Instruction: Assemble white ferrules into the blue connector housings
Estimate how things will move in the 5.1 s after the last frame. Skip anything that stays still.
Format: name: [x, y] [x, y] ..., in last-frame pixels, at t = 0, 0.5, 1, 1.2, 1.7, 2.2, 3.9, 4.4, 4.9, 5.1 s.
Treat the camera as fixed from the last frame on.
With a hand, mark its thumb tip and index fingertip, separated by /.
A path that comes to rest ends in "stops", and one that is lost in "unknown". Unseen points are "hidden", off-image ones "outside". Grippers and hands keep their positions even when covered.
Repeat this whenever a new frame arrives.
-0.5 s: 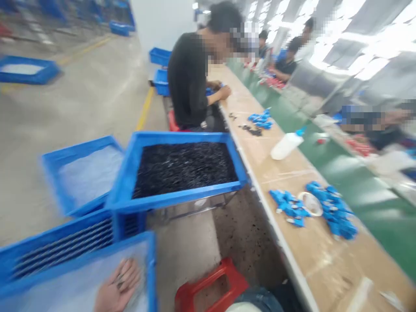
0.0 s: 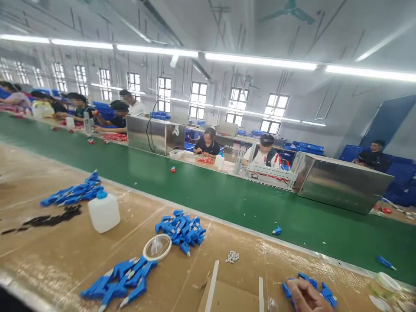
handful of small white ferrules: hidden hidden [240, 263] [242, 262] [253, 264] hidden [240, 258] stops
blue connector housing: [277, 231] [277, 231] [277, 231] [277, 231] [277, 231] [277, 231] [223, 298] [222, 281] [221, 266] [234, 266]

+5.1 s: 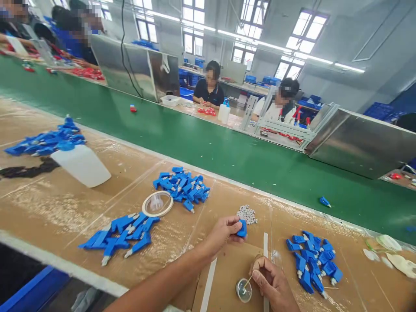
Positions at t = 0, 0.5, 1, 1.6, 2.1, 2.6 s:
blue connector housing: [241, 229] [246, 242] [248, 247] stops
thin wooden stick: [249, 280] [268, 248] [259, 240] [260, 243] [264, 244] hidden
left hand: [245, 222]/[243, 229] [248, 238]/[251, 241] [250, 240]/[252, 246] [252, 243]/[252, 250] stops
right hand: [252, 268]/[252, 279] [278, 244]/[271, 247] [266, 239]/[260, 244] [264, 240]/[259, 246] [275, 240]/[267, 245] [256, 286]/[250, 291]

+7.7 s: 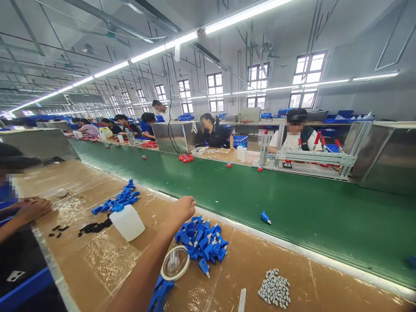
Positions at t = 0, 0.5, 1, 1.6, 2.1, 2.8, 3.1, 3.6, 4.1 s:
blue connector housing: [265, 218] [261, 220] [261, 276] outside outside outside outside outside outside
left hand: [198, 206]/[199, 211] [266, 220]/[264, 213] [270, 286]/[268, 271] [261, 310]/outside outside outside outside outside outside

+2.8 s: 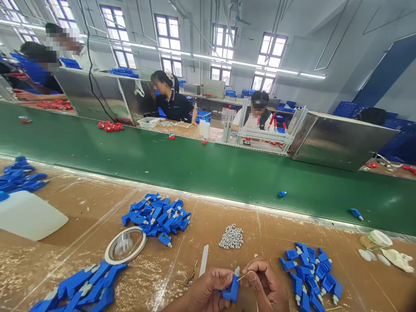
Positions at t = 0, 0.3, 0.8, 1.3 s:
blue connector housing: [232, 289] [232, 289] [229, 284] [217, 261]
thin wooden stick: [242, 276] [242, 279] [247, 284] hidden
left hand: [235, 276]/[236, 289] [236, 277]/[233, 292] [233, 272]/[233, 286] [221, 253]/[223, 259]
right hand: [252, 271]/[246, 276] [252, 275]/[245, 280] [259, 280]/[251, 287] unknown

